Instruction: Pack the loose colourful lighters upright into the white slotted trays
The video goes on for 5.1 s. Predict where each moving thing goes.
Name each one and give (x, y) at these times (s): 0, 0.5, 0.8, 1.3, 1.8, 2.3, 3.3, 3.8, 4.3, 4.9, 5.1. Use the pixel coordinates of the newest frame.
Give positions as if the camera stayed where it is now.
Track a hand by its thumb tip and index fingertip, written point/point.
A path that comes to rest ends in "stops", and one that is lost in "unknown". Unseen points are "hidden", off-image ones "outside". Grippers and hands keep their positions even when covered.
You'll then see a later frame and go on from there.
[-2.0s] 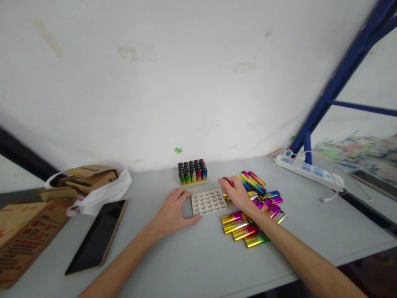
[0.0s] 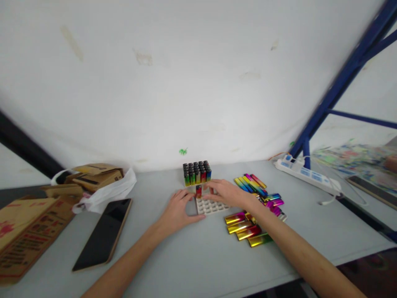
blue and gold lighter: (258, 189) (257, 187) (253, 174) (222, 175) (223, 180) (223, 185) (203, 192) stops
blue and gold lighter: (241, 185) (241, 185) (241, 185) (241, 185) (241, 185) (241, 185) (241, 185) (241, 185) (240, 183) (228, 178) (223, 182)
right hand: (205, 196)/(206, 192) (254, 188)/(254, 187) (252, 171)/(245, 171) (218, 171)/(216, 179) unknown

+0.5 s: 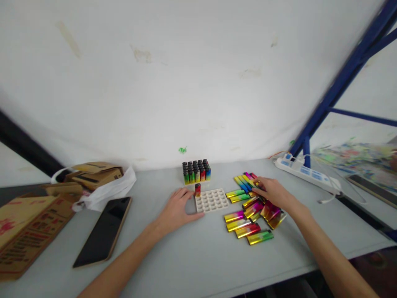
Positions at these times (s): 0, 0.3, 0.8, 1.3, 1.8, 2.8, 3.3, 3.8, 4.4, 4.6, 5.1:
blue and gold lighter: (256, 185) (252, 173) (221, 174) (221, 179) (221, 184) (202, 191) stops
blue and gold lighter: (241, 184) (241, 184) (241, 184) (241, 184) (241, 184) (241, 184) (241, 184) (239, 182) (227, 177) (222, 181) (218, 188)
right hand: (253, 187)/(253, 185) (251, 170)/(245, 170) (217, 170)/(215, 178) unknown

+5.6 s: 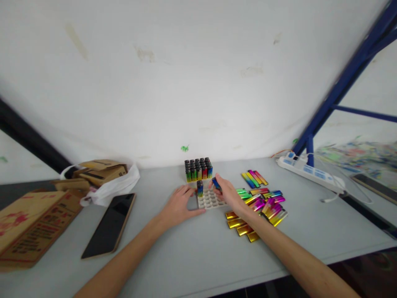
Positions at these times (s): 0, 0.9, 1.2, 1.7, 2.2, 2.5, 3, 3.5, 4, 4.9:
blue and gold lighter: (216, 185) (201, 192) stops
green and gold lighter: (254, 237) (254, 237) (254, 237) (259, 232) (239, 187) (216, 179) (217, 184) (214, 182) (203, 196) (201, 197)
red and gold lighter: (245, 229) (245, 229) (245, 229) (245, 229) (245, 229) (245, 229) (245, 229) (245, 229) (245, 229) (243, 219)
right hand: (214, 173)/(210, 189) (199, 195)/(207, 195) (235, 202)/(235, 203) (261, 231)/(254, 229) (237, 183)/(238, 185) (216, 167)/(215, 175) (214, 172)/(219, 189) (214, 171)/(208, 185) (201, 192)/(207, 196) (247, 222)/(244, 219)

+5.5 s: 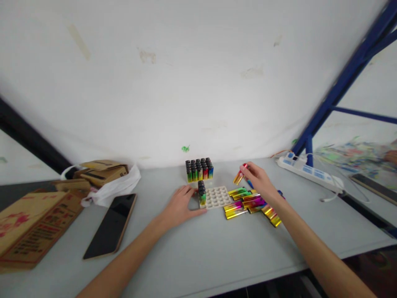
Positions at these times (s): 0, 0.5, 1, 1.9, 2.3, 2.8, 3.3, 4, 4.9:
red and gold lighter: (241, 174) (219, 176) (221, 185) (206, 198) (204, 201) (199, 202) stops
red and gold lighter: (262, 178) (262, 178) (262, 178) (262, 178) (262, 178) (261, 176) (260, 175) (238, 169) (222, 180)
right hand: (239, 168)/(242, 174) (215, 170)/(217, 176) (218, 177)/(222, 190) (205, 195)/(210, 200) (201, 203)/(207, 202) (248, 177)/(250, 177) (255, 173)/(256, 173) (231, 166)/(233, 172) (215, 178)/(220, 187)

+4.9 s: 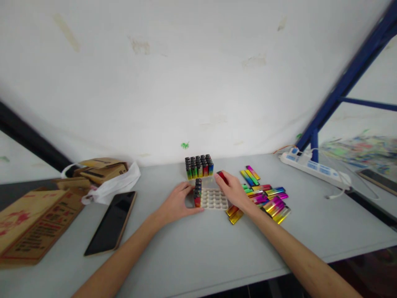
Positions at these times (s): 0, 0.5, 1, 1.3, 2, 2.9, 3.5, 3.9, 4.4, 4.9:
red and gold lighter: (222, 178) (221, 180) (211, 184) (207, 184) stops
blue and gold lighter: (247, 178) (247, 178) (247, 178) (247, 178) (244, 176) (226, 179) (224, 183) (223, 183) (217, 182) (209, 187)
right hand: (215, 175)/(220, 185) (216, 179)/(222, 188) (208, 179)/(214, 187) (204, 185)/(206, 187) (243, 175)/(244, 173) (224, 169)/(221, 181) (218, 181)/(226, 189) (215, 180)/(224, 189) (210, 180)/(215, 189) (205, 187)/(212, 192)

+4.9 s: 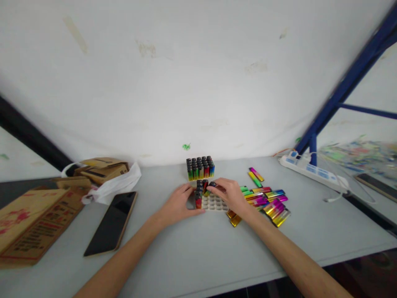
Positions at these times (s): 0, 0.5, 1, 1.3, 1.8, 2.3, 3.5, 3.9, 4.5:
green and gold lighter: (255, 179) (255, 179) (250, 176) (238, 171) (231, 175) (228, 178) (228, 183) (228, 183) (220, 191)
right hand: (207, 188)/(213, 194) (218, 180)/(223, 186) (251, 177)/(249, 175) (238, 171)/(237, 169) (230, 167)/(224, 172) (218, 175)/(223, 188) (218, 183)/(225, 191) (216, 181)/(225, 191) (213, 184)/(216, 193)

